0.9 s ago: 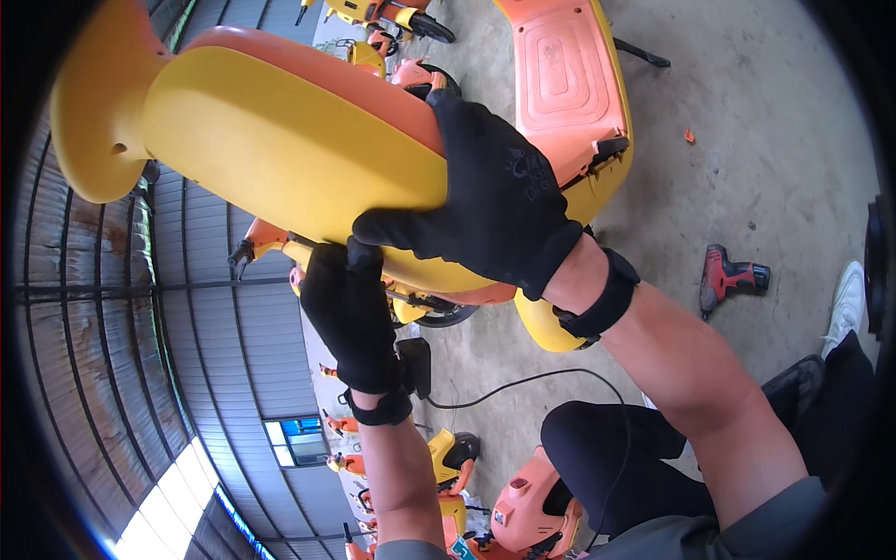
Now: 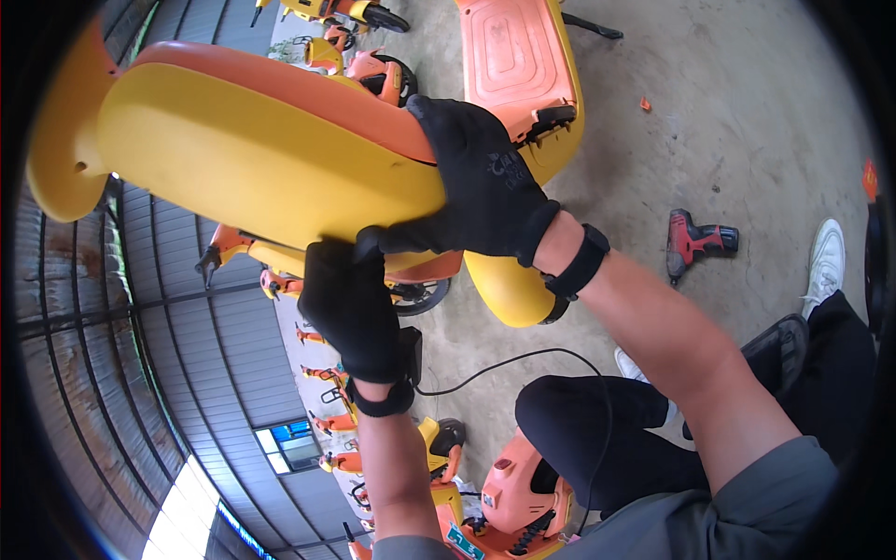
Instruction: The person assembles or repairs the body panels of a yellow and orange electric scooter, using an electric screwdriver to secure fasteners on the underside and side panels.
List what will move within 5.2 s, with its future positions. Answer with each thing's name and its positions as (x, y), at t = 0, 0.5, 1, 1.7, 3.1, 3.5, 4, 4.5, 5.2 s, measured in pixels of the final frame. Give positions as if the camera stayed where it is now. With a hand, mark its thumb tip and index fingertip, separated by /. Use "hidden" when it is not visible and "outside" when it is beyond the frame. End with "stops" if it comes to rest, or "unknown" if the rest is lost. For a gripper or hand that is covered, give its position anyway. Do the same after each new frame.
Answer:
yellow scooter front fairing panel: (287, 168) (289, 168) (294, 172) (315, 174) (353, 230) (353, 226) (356, 222) (364, 229) (365, 237)
left hand: (369, 240)/(362, 251) (380, 237)/(371, 260) (390, 245)/(372, 264) (397, 243)/(382, 265) (480, 234)/(503, 251) (496, 231)/(503, 242) (478, 222)/(505, 241) (502, 201)/(501, 204) (540, 175)/(544, 185)
right hand: (383, 239)/(417, 108) (420, 183)/(418, 105) (440, 157)/(418, 112) (470, 98)/(449, 103) (520, 194)/(510, 155) (517, 213)/(489, 148) (525, 207)/(497, 150) (539, 102)/(538, 100) (543, 86)/(544, 101)

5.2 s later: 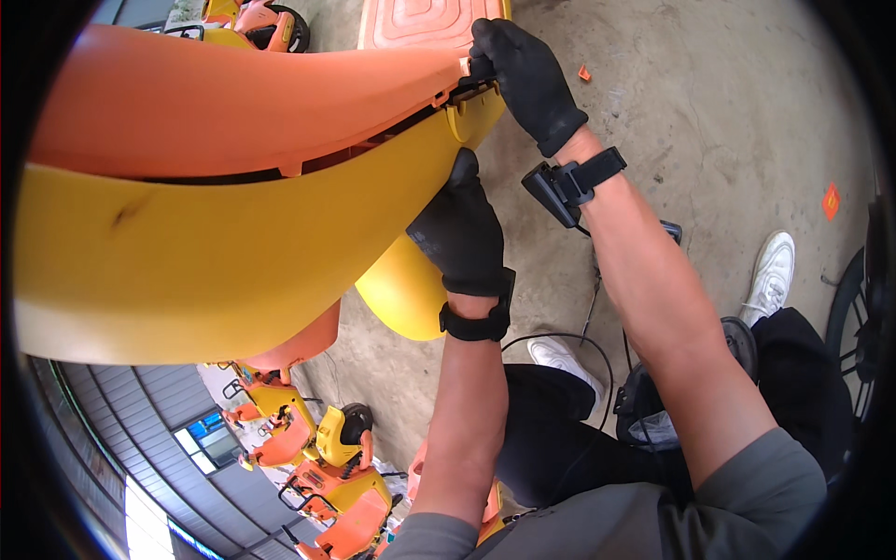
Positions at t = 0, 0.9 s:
yellow scooter front fairing panel: (210, 259) (423, 49)
left hand: (455, 154)/(458, 168) (491, 139)/(473, 155)
right hand: (476, 32)/(471, 52) (510, 61)/(490, 36)

